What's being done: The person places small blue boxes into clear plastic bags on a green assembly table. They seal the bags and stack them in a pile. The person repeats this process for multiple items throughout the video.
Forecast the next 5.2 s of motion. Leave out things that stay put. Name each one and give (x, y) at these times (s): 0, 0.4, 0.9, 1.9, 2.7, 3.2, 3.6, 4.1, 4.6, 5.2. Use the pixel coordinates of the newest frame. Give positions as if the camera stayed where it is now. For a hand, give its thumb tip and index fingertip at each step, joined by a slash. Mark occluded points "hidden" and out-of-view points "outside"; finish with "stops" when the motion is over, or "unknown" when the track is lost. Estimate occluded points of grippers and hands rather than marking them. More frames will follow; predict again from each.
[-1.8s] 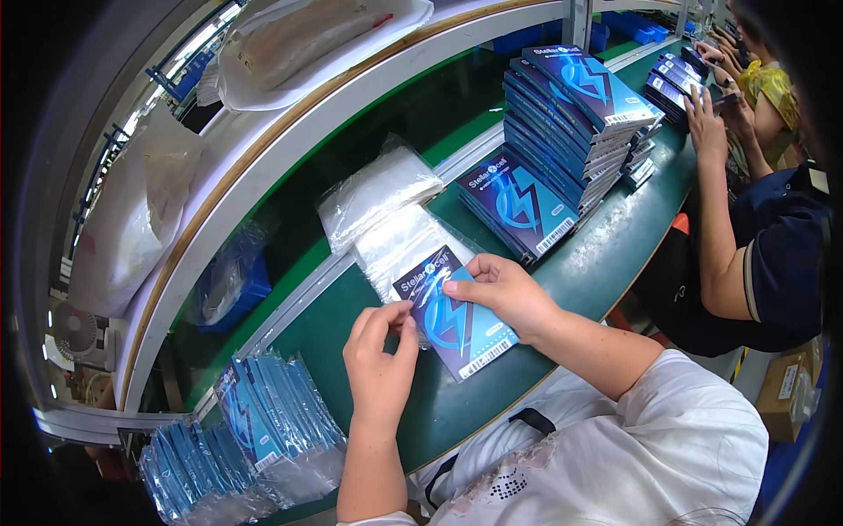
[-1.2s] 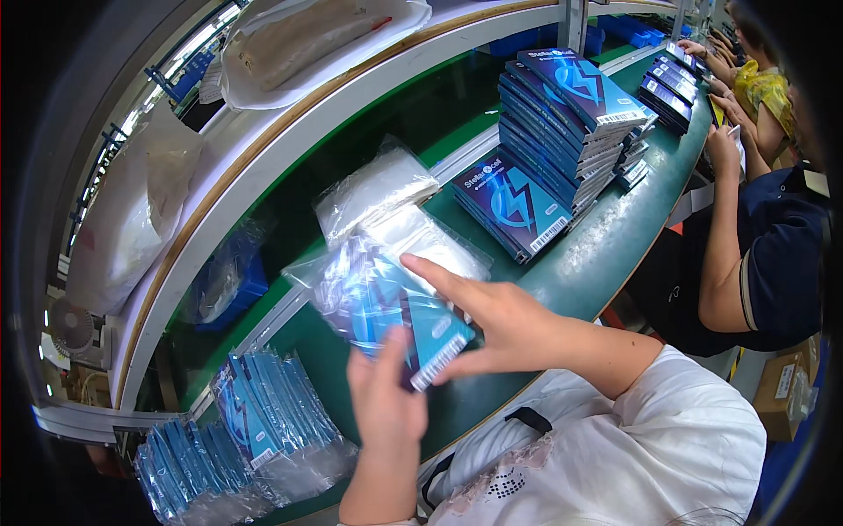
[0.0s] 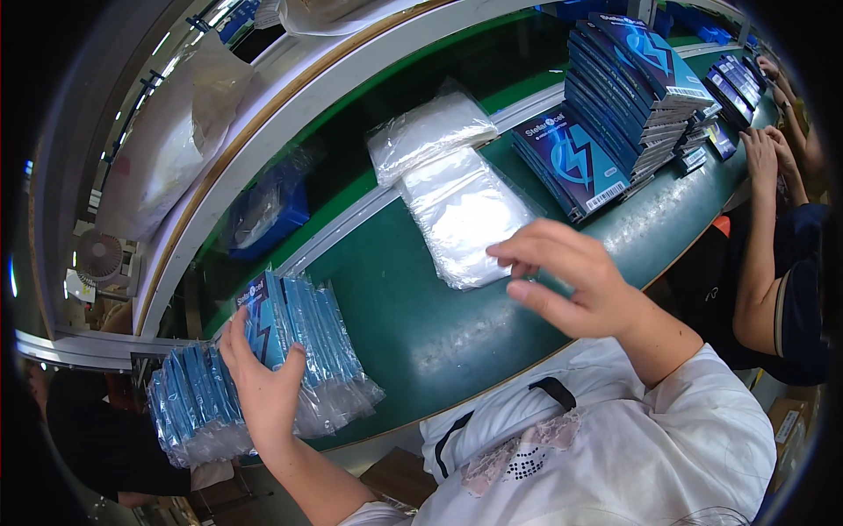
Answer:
blue Stellar Cell box: (570, 158) (555, 155) (557, 257) (484, 256) (507, 283) (254, 328) (257, 335) (263, 338) (253, 320) (259, 318)
clear plastic bag: (263, 335) (263, 355) (263, 355) (263, 355) (263, 355) hidden hidden hidden hidden hidden
clear plastic bag: (465, 218) (465, 218) (465, 218) (468, 215) (500, 297) (258, 344) (263, 354) (271, 356) (262, 340) (269, 339)
stack of bagged blue boxes: (311, 352) (311, 352) (311, 352) (311, 352) (311, 352) (311, 352) (311, 352) (304, 360) (296, 344) (304, 339)
left hand: (291, 351)/(239, 310) (388, 324)/(351, 268) (447, 250)/(445, 234) (441, 251)/(427, 229) (455, 289)/(517, 279) (286, 359)/(244, 318) (205, 356)/(206, 333) (219, 312)/(268, 297) (214, 324)/(259, 295) (242, 390)/(237, 371)
right hand: (523, 288)/(500, 252) (540, 179)/(557, 129) (561, 195)/(523, 199) (501, 231)/(505, 245) (486, 396)/(454, 404) (500, 365)/(462, 312) (385, 333)/(377, 257) (239, 285)/(305, 251) (253, 291)/(319, 295) (537, 139)/(537, 124)

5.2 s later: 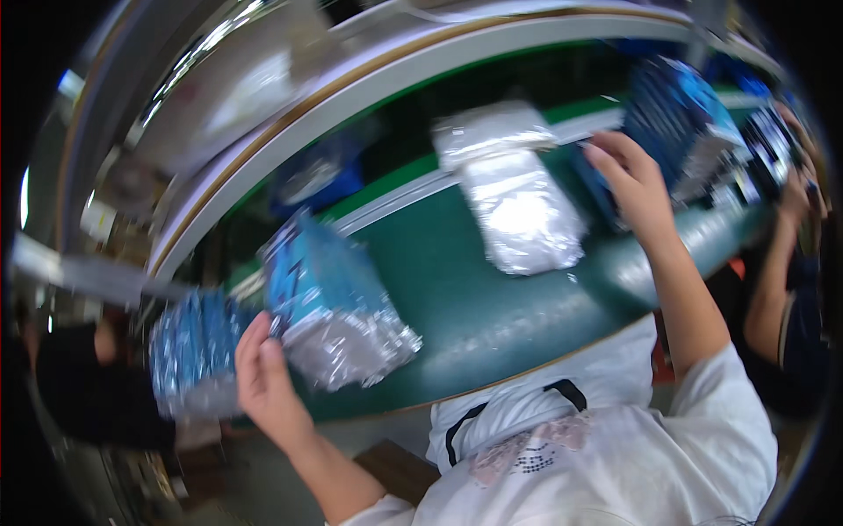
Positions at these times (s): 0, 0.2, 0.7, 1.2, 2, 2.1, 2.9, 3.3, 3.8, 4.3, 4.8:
blue Stellar Cell box: (599, 178) (599, 178) (599, 178) (599, 178) (599, 178) (599, 178) (601, 179) (626, 231) (549, 289) (557, 281) (545, 285)
clear plastic bag: (302, 295) (302, 295) (302, 308) (304, 313) (299, 305) (299, 303) (308, 302) stops
left hand: (268, 342)/(264, 323) (276, 357)/(265, 342) (275, 355)/(279, 354) (285, 376)/(294, 375) (249, 294)/(290, 277) (248, 295)/(288, 279) (510, 281)/(520, 255) (503, 248)/(508, 224) (493, 252)/(494, 239) (488, 261)/(488, 248) (490, 249)/(481, 236)
right hand: (592, 151)/(592, 139) (482, 227)/(466, 188) (311, 320)/(292, 295) (315, 327)/(297, 294) (310, 258)/(361, 269) (311, 257)/(363, 269) (586, 206)/(589, 165) (632, 194)/(588, 211) (558, 263)/(521, 242) (559, 259)/(544, 236) (553, 265)/(551, 247)

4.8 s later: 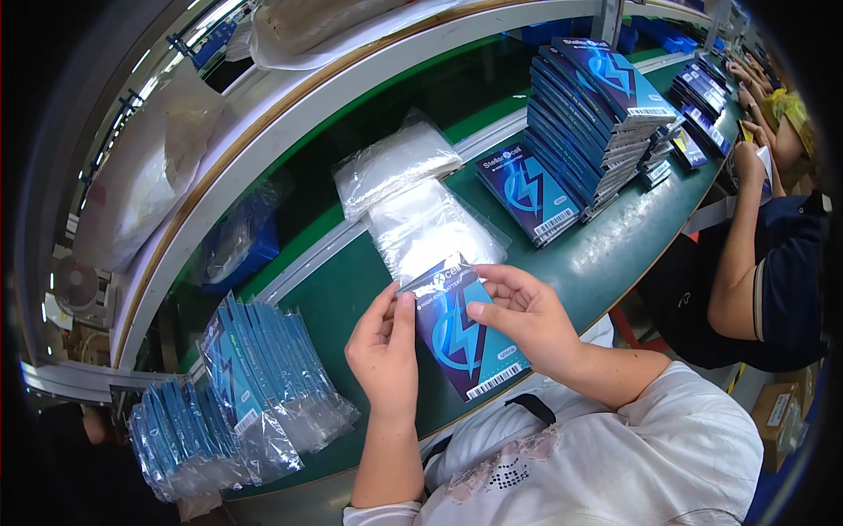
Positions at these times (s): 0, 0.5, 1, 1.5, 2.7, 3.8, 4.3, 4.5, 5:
blue Stellar Cell box: (468, 329) (440, 325) (539, 311) (163, 378) (221, 368) stops
blue Stellar Cell box: (528, 189) (528, 189) (528, 189) (528, 189) (514, 208) (465, 290) (440, 281) (549, 286) (153, 396)
clear plastic bag: (435, 250) (416, 298) (533, 323) (173, 392) (230, 387) stops
clear plastic bag: hidden (436, 251) (436, 251) (436, 251) (436, 251) (437, 247) (414, 259) (556, 307) (182, 412)
left hand: (407, 299)/(398, 285) (429, 315)/(419, 293) (459, 350)/(496, 318) (207, 389)/(133, 354) (420, 294)/(423, 275) (413, 303)/(404, 285) (425, 317)/(435, 289) (471, 332)/(508, 311) (222, 443)/(149, 384)
right hand: (474, 305)/(471, 284) (454, 334)/(465, 309) (536, 335)/(527, 328) (476, 415)/(438, 368) (501, 214)/(521, 168) (479, 276)/(476, 271) (469, 322)/(461, 229) (561, 290)/(559, 271) (466, 432)/(428, 401)

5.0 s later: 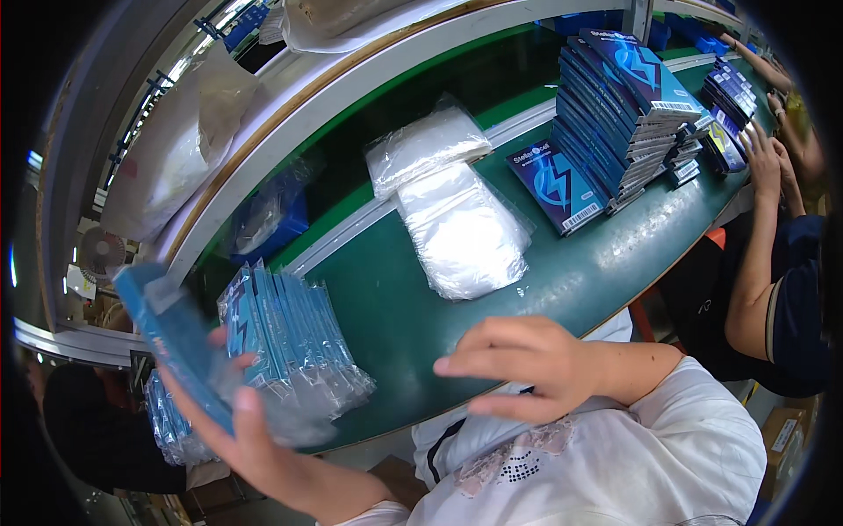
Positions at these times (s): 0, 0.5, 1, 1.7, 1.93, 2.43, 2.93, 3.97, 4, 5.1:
blue Stellar Cell box: (178, 345) (244, 305) (242, 322) stops
blue Stellar Cell box: (556, 185) (556, 185) (558, 211) (512, 316) (501, 306) (497, 273) (490, 280) (483, 287) (480, 290) (544, 280)
clear plastic bag: (204, 362) (248, 322) (248, 342) stops
clear plastic bag: (462, 231) (462, 231) (462, 231) (469, 218) (465, 216) (453, 221) (452, 220) (456, 226) (459, 230) (538, 306)
left hand: (240, 392)/(174, 335) (268, 323)/(226, 294) (460, 297)/(464, 278) (449, 265)/(453, 248) (445, 267)/(443, 249) (431, 273)/(433, 258) (435, 256)/(431, 237) (423, 271)/(419, 264) (413, 265)/(410, 257) (476, 289)/(531, 282)
right hand: (478, 405)/(445, 368) (530, 201)/(532, 158) (539, 242)/(553, 189) (515, 303)/(476, 263) (501, 287)/(468, 255) (501, 257)/(495, 238) (504, 262)/(497, 228) (501, 278)/(510, 259) (500, 281)/(509, 262) (529, 332)/(512, 325)

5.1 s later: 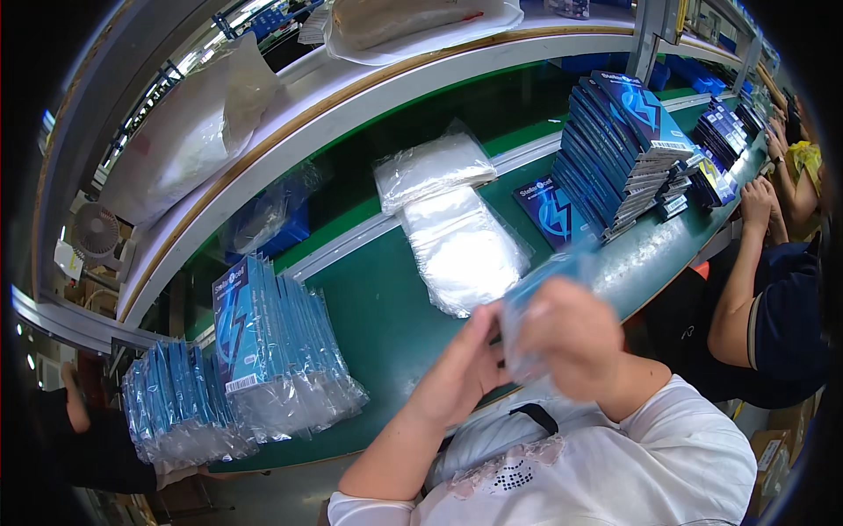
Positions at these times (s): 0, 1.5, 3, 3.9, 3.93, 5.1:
blue Stellar Cell box: (547, 296) (231, 311) (231, 311) (231, 311) (231, 311) hidden
blue Stellar Cell box: (555, 213) (570, 278) (462, 300) (154, 323) (153, 316) (230, 323)
clear plastic bag: (537, 322) (236, 333) (236, 333) (236, 333) (236, 333) hidden
clear plastic bag: (464, 250) (464, 250) (410, 251) (165, 342) (161, 337) (243, 345)
left hand: (478, 306)/(526, 303) (435, 293)/(441, 279) (429, 292)/(433, 273) (205, 355)/(145, 320) (211, 347)/(152, 311) (215, 357)/(252, 343)
right hand: (530, 346)/(517, 338) (569, 257)/(559, 259) (476, 325)/(467, 301) (473, 418)/(440, 384) (471, 417)/(439, 386) (250, 297)/(274, 301)

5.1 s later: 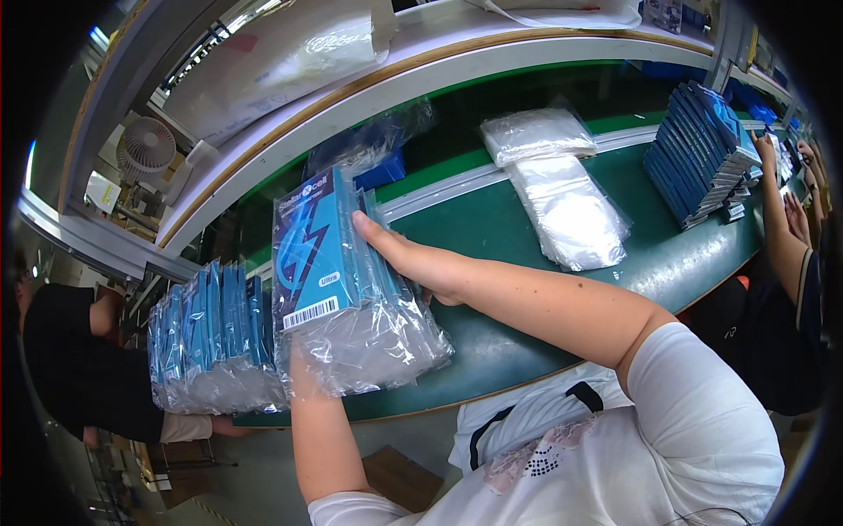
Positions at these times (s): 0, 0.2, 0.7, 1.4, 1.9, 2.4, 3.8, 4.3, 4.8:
blue Stellar Cell box: (310, 250) (283, 269) (277, 268) (283, 259) (256, 269) hidden hidden hidden hidden
blue Stellar Cell box: (724, 122) (724, 122) (724, 122) (724, 122) (724, 122) (724, 122) (724, 122) (664, 241) (590, 282)
clear plastic bag: (316, 279) (293, 294) (288, 295) (297, 289) (268, 298) hidden hidden hidden hidden
stack of bagged blue boxes: (356, 289) (333, 303) (314, 303) (314, 309) (312, 310) (507, 244) stops
left hand: (278, 290)/(318, 282) (255, 296)/(295, 284) (221, 270)/(257, 252) (229, 309)/(267, 281) (253, 354)/(283, 327) (402, 397)/(372, 351) (547, 238)/(556, 220) (548, 235)/(551, 222) (531, 234)/(531, 229)
right hand: (359, 214)/(364, 234) (326, 233)/(338, 251) (331, 223)/(347, 235) (365, 223)/(364, 234) (384, 295)/(371, 308) (675, 253)/(701, 239) (694, 112)/(727, 102) (671, 200)/(636, 218) (603, 255)/(571, 239)

